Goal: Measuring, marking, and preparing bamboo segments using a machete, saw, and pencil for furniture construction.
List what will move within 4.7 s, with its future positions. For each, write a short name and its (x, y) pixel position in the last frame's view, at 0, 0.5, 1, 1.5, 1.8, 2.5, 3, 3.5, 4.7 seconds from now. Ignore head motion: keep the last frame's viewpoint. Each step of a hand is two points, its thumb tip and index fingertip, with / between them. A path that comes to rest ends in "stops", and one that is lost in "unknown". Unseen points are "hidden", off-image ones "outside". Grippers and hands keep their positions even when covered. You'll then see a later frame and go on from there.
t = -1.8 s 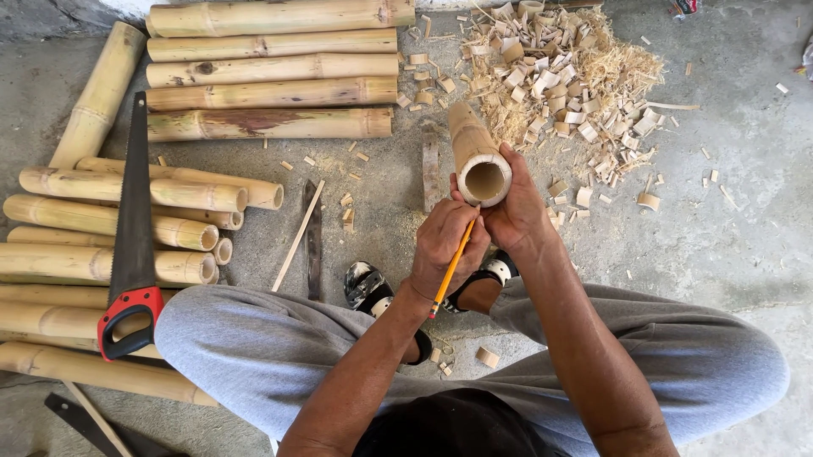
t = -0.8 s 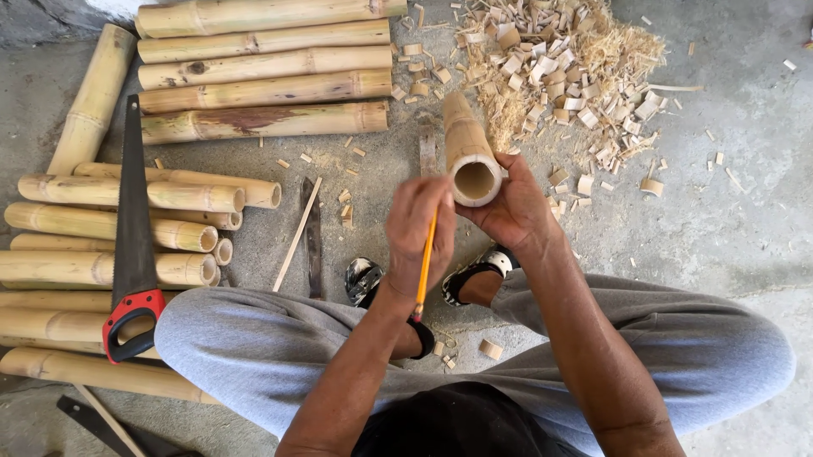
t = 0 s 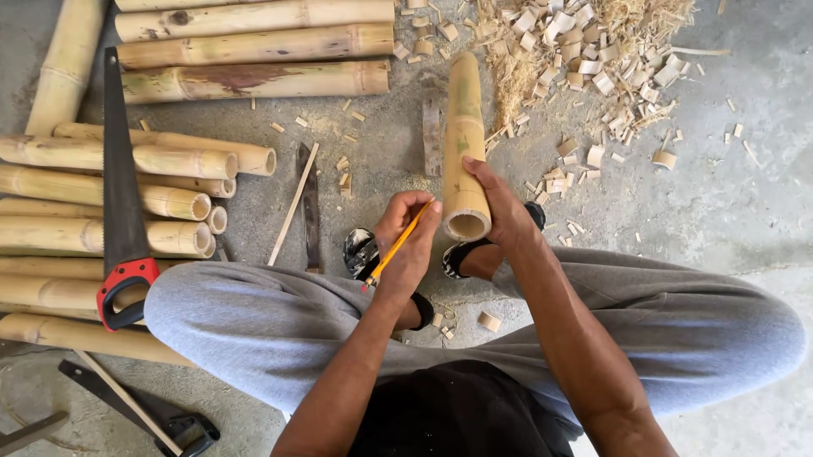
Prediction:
yellow pencil: (398, 244) (421, 182) (425, 179) (423, 189) (421, 193) (440, 182) (434, 191) (401, 202) (405, 205)
left hand: (434, 204)/(427, 197) (469, 196)/(471, 198) (470, 197)/(469, 200) (468, 206)/(468, 210) (467, 210)/(466, 216) (478, 204)/(476, 206) (475, 210)/(472, 214) (454, 202)/(455, 202) (458, 207)/(457, 210)
right hand: (471, 158)/(454, 172) (484, 167)/(455, 183) (485, 171)/(461, 187) (484, 172)/(459, 189) (483, 173)/(460, 191) (479, 173)/(461, 186) (478, 175)/(463, 186) (487, 173)/(459, 187) (490, 169)/(461, 180)

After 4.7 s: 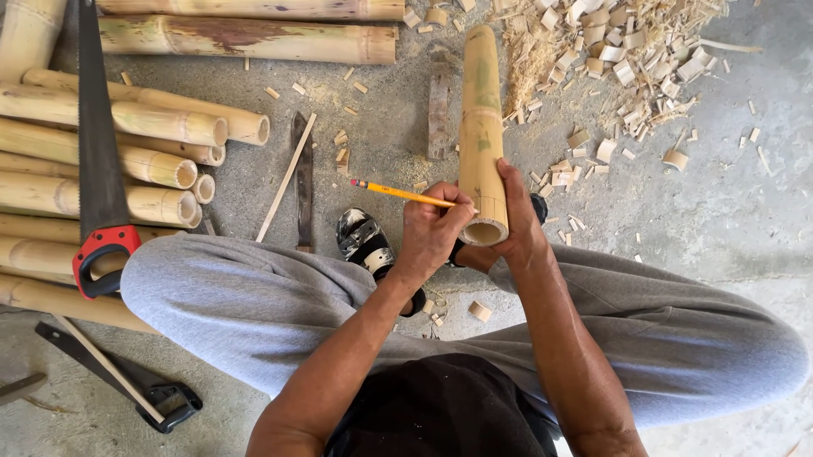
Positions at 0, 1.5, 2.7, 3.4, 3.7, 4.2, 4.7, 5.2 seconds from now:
hollow bamboo segment: (481, 136) (489, 152) (487, 140) stops
yellow pencil: (413, 197) (463, 201) (421, 193) (418, 199) (424, 184) (429, 182) (444, 178) (442, 189)
left hand: (470, 203)/(469, 206) (486, 200)/(503, 156) (472, 201)/(470, 205) (473, 212)/(468, 219) (473, 199)/(470, 208) (476, 203)/(473, 204) (484, 204)/(480, 205) (483, 216)/(476, 221)
right hand: (504, 162)/(471, 170) (511, 153)/(479, 162) (507, 172)/(469, 177) (508, 172)/(470, 176) (508, 171)/(470, 175) (493, 173)/(462, 183) (489, 174)/(457, 186) (488, 175)/(458, 190)

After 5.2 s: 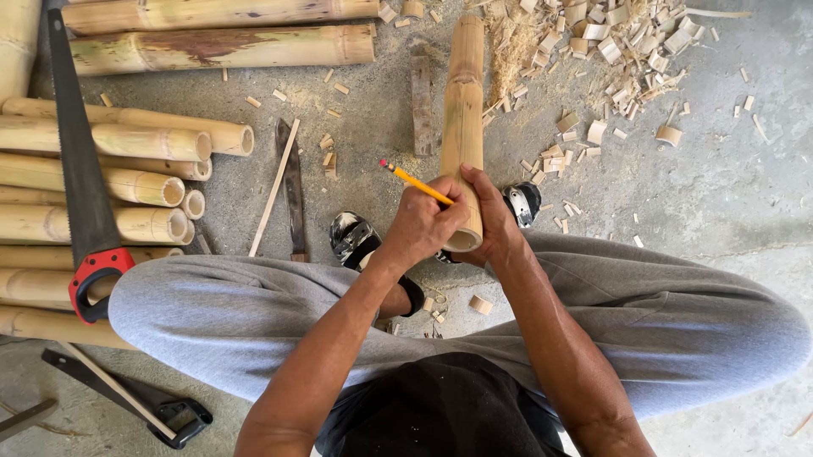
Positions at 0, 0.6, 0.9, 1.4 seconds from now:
hollow bamboo segment: (462, 132) (462, 136) (444, 129) (448, 132)
yellow pencil: (420, 185) (414, 266) (393, 248) (411, 249)
left hand: (465, 209)/(458, 215) (429, 246)/(430, 226) (429, 236)/(427, 233) (445, 235)/(440, 236)
right hand: (468, 167)/(441, 184) (450, 184)/(467, 184) (447, 180)/(456, 176) (455, 166)/(442, 172)

